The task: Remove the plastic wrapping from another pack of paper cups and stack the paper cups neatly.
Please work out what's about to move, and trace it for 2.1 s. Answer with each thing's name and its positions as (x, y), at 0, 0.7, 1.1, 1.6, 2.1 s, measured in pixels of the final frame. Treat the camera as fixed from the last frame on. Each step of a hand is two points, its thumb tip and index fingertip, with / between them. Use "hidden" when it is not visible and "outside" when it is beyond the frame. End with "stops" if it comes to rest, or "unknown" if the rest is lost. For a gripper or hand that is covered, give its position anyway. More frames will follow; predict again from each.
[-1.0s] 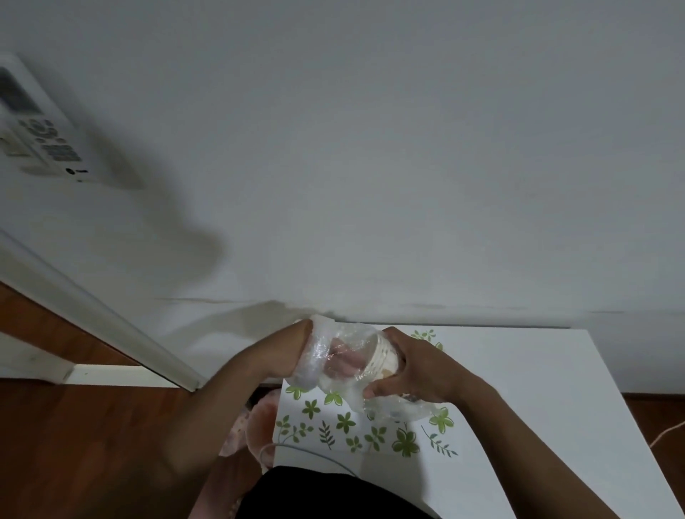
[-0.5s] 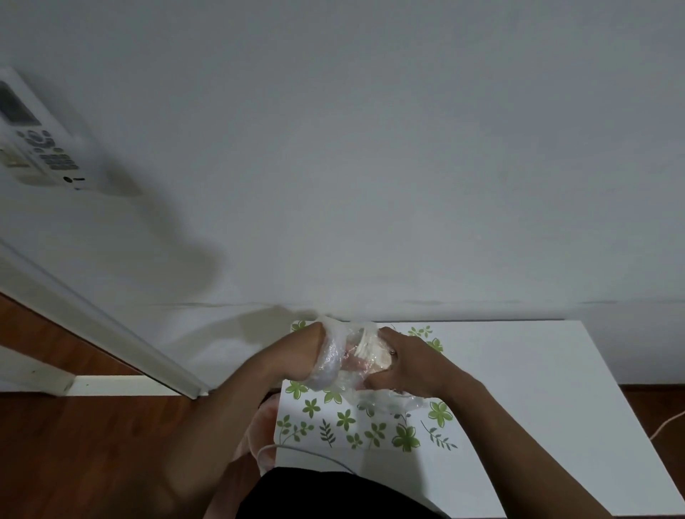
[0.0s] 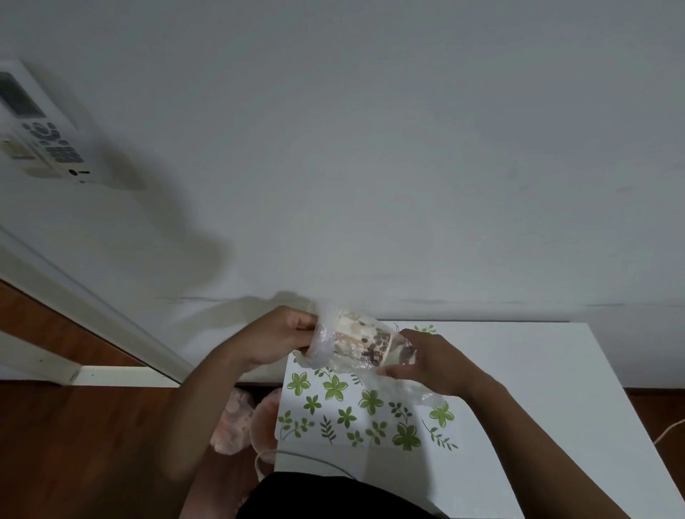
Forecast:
stack of patterned paper cups: (359, 339) (320, 299) (316, 304) (326, 303) (327, 328)
clear plastic wrapping: (377, 355) (396, 340) (395, 336) (403, 340) (409, 338)
left hand: (322, 340)/(333, 339) (309, 301)/(303, 307) (302, 303)/(310, 311) (332, 314)/(323, 303) (340, 353)/(319, 322)
right hand: (379, 371)/(390, 351) (408, 351)/(428, 367) (413, 349)/(426, 365) (417, 345)/(432, 368) (425, 341)/(431, 362)

